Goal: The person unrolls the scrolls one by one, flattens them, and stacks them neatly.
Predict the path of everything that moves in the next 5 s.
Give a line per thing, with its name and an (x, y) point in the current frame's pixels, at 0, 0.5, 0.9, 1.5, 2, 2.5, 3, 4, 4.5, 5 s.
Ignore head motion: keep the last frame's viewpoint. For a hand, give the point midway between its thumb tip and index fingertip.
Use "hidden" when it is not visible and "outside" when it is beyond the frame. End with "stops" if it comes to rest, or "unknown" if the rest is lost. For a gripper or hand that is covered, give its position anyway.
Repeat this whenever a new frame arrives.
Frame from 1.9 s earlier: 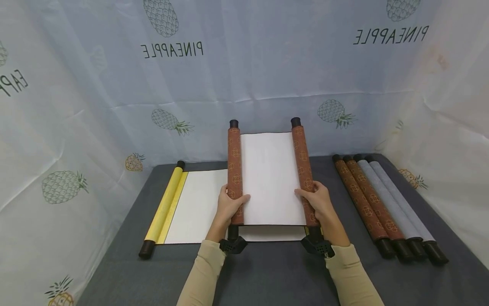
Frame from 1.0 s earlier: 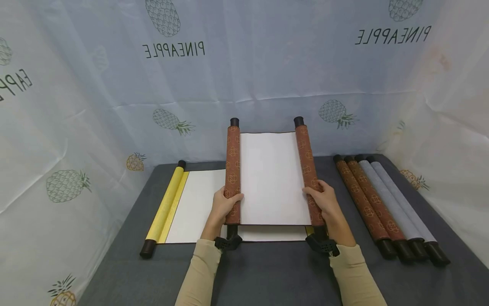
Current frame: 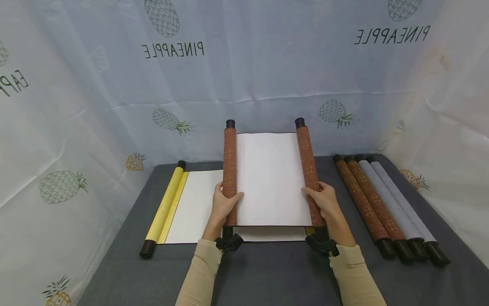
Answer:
left hand: (232, 188) (230, 191) (230, 192) (225, 189) (225, 190) (223, 190) (223, 191) (217, 187) stops
right hand: (309, 187) (314, 189) (314, 188) (310, 187) (314, 185) (315, 188) (321, 186) (320, 185) (325, 185) (324, 186)

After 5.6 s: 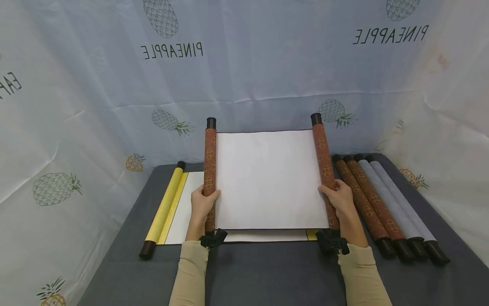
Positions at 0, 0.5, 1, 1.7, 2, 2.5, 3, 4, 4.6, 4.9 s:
left hand: (214, 188) (209, 185) (208, 185) (210, 187) (205, 187) (204, 187) (198, 183) (194, 186) (188, 181) (183, 182)
right hand: (332, 184) (331, 184) (336, 181) (334, 185) (334, 186) (342, 184) (343, 184) (348, 183) (346, 181) (346, 180)

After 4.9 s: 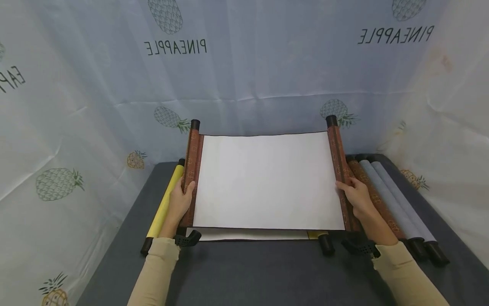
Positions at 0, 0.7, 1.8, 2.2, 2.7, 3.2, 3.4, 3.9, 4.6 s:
brown patterned scroll: (267, 180) (266, 184) (259, 191) (257, 196) (255, 198) stops
left hand: (185, 180) (184, 185) (174, 189) (173, 194) (175, 195) (175, 200) (177, 200) (177, 201) (180, 202)
right hand: (349, 180) (346, 185) (345, 187) (341, 192) (335, 193) (331, 196) (332, 198) (333, 202) (347, 198)

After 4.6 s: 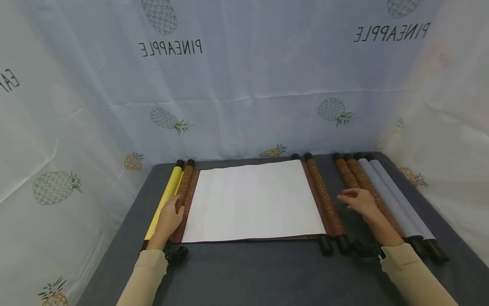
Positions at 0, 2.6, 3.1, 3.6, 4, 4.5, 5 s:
brown patterned scroll: (362, 188) hidden (358, 195) (340, 182) (308, 174) (285, 168) (266, 159)

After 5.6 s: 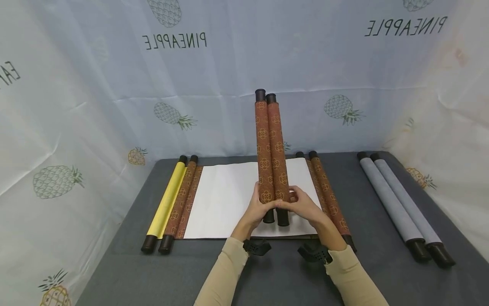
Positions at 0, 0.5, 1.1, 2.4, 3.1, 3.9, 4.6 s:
brown patterned scroll: (271, 156) (287, 160) (285, 163) (285, 168) stops
left hand: (277, 189) (289, 196) (282, 195) (279, 191) (269, 191) (268, 189) (265, 186)
right hand: (281, 196) (291, 188) (297, 188) (300, 185) (306, 183) (307, 182) (317, 184)

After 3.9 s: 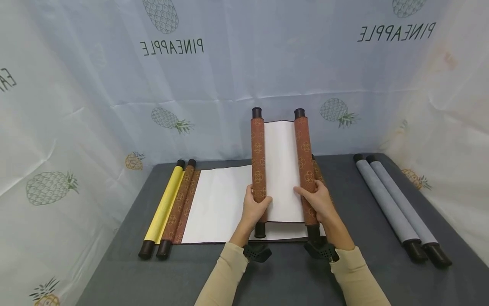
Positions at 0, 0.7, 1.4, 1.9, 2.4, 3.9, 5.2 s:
left hand: (266, 192) (263, 189) (257, 189) (251, 186) (250, 186) (248, 188) (238, 184)
right hand: (304, 184) (314, 186) (310, 186) (314, 183) (314, 184) (322, 184) (321, 181)

